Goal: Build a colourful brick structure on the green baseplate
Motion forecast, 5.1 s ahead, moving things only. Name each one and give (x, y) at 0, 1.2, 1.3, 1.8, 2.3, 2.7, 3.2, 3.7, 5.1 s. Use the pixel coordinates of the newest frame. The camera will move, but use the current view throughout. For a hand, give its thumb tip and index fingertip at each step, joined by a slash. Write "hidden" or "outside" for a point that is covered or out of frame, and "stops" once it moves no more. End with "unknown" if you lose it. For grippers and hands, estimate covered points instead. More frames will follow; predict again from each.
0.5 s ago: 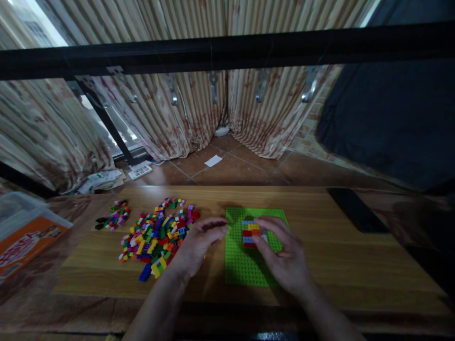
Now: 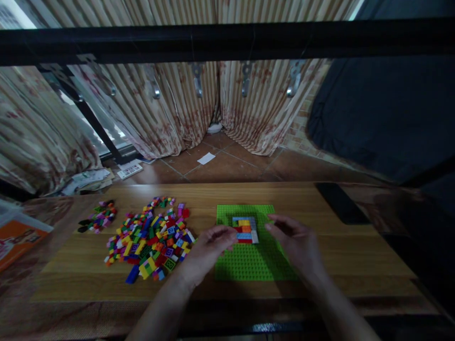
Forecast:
small green brick: (197, 242) (197, 242) (197, 242) (197, 242) (197, 242) (197, 242) (197, 242) (228, 240) (255, 241)
small green brick: (237, 235) (254, 234) stops
left hand: (238, 235)/(239, 237) (241, 246)/(249, 240) (242, 247)/(250, 241) (241, 247)/(249, 241) (242, 247)/(250, 242) (195, 231)/(201, 228) (195, 245)/(202, 244) (228, 246)/(231, 244) (251, 244)/(250, 247)
right hand: (264, 227)/(264, 221) (257, 231)/(256, 230) (255, 231)/(255, 230) (253, 231)/(255, 231) (253, 231)/(257, 235) (264, 219)/(269, 232) (259, 218)/(262, 229) (261, 224)/(261, 228) (258, 238)/(258, 241)

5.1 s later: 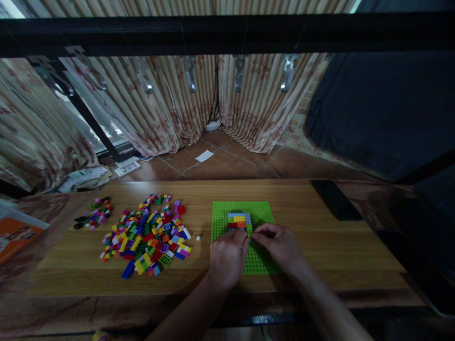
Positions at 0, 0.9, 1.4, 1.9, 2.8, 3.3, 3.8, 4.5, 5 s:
small orange brick: hidden hidden hidden hidden hidden (147, 236) (208, 223) (225, 221) (225, 221)
left hand: (246, 239)/(244, 243) (241, 240)/(244, 242) (191, 221)/(196, 219) (162, 238)/(181, 227) (144, 248)/(163, 240) (154, 245)/(164, 239) (208, 227)/(214, 226) (223, 225)/(229, 220) (222, 226)/(226, 216)
right hand: (253, 234)/(252, 237) (253, 232)/(256, 241) (257, 220)/(259, 226) (240, 237)/(237, 216) (235, 237)/(234, 221) (237, 233)/(235, 221) (247, 220)/(245, 214) stops

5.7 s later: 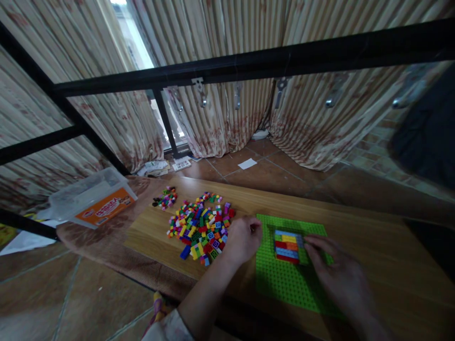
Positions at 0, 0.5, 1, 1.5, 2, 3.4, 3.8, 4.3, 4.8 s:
small orange brick: (253, 227) hidden hidden hidden (233, 213) stops
small red brick: (232, 213) (232, 213) (232, 213) (239, 207) (277, 234) (281, 238) stops
left hand: (257, 229)/(264, 229) (233, 213)/(233, 212) (233, 213)/(234, 212) (240, 210)/(240, 213) (278, 236)/(277, 236) (278, 233)/(279, 236) (275, 231)/(278, 238) (279, 236)/(277, 236) (257, 208)/(257, 212)
right hand: (307, 246)/(303, 242) (305, 246)/(300, 242) (308, 245)/(302, 243) (311, 245)/(303, 242) (313, 244)/(304, 241) (302, 247)/(295, 238) (303, 247)/(293, 239) (303, 246)/(293, 239) (277, 255)/(269, 249)

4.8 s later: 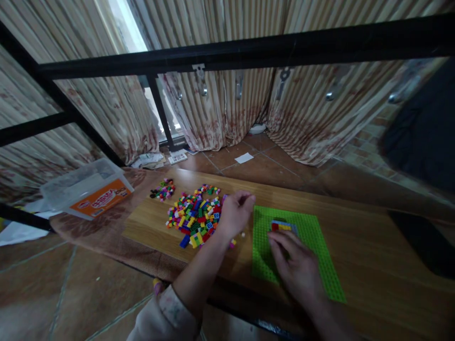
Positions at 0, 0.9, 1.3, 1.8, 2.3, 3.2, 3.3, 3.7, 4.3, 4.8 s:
small white brick: (243, 234) (268, 230) (280, 227) (280, 227) (282, 227) (281, 227) (281, 228) (281, 228) hidden hidden
left hand: (255, 198)/(255, 203) (238, 207)/(239, 210) (261, 227)/(266, 230) (264, 236)/(270, 237) (266, 239)/(272, 240) (266, 241)/(272, 243) (266, 241)/(272, 243) (265, 238)/(270, 239) (214, 187)/(218, 192) (218, 191)/(221, 193)
right hand: (274, 242)/(266, 237) (261, 234)/(256, 232) (283, 230)/(281, 231) (284, 230)/(280, 232) (283, 230)/(281, 229) (283, 226)/(285, 227) (282, 226)/(284, 226) (291, 222)/(289, 224) (253, 243)/(248, 239) (236, 251)/(227, 241)

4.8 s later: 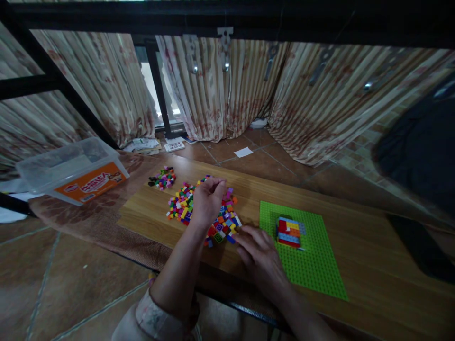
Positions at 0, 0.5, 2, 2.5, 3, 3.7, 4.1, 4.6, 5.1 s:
long white brick: hidden hidden (283, 232) (298, 228) (250, 235) stops
small pink brick: hidden hidden hidden hidden hidden hidden hidden (265, 217) (286, 227)
left hand: (227, 183)/(230, 185) (233, 198)/(239, 197) (285, 234)/(292, 234) (271, 228)/(278, 223) unknown
right hand: (242, 247)/(233, 236) (251, 241)/(245, 240) (292, 235)/(285, 229) (311, 232)/(304, 230) (255, 241)/(251, 241) (255, 242)/(249, 241) (260, 243)/(254, 245) (285, 233)/(279, 228) (290, 230)/(284, 227)

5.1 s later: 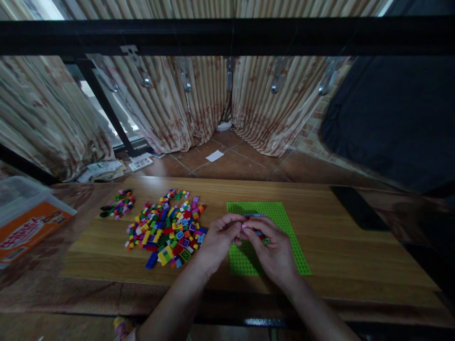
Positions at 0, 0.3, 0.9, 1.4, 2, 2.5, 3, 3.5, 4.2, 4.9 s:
long white brick: (219, 246) (219, 246) (219, 246) (219, 246) (219, 246) (219, 246) (218, 248) (239, 234) (251, 231) (255, 229)
small pink brick: (245, 226) (260, 223) (252, 226) (252, 223) (253, 222) hidden hidden hidden hidden hidden
left hand: (244, 223)/(246, 221) (236, 228)/(243, 226) (246, 240)/(255, 231) (247, 241)/(255, 231) (245, 240)/(253, 230) (202, 212)/(208, 207) (208, 216)/(215, 210) (237, 231)/(244, 231) (254, 234)/(256, 233) (249, 239)/(255, 231)
right hand: (248, 229)/(243, 227) (262, 224)/(258, 224) (255, 228)/(249, 228) (255, 222)/(255, 218) (254, 222)/(254, 220) (248, 232)/(246, 226) (219, 251)/(210, 245) (240, 241)/(233, 225) (256, 232)/(252, 231) (261, 227)/(260, 229)

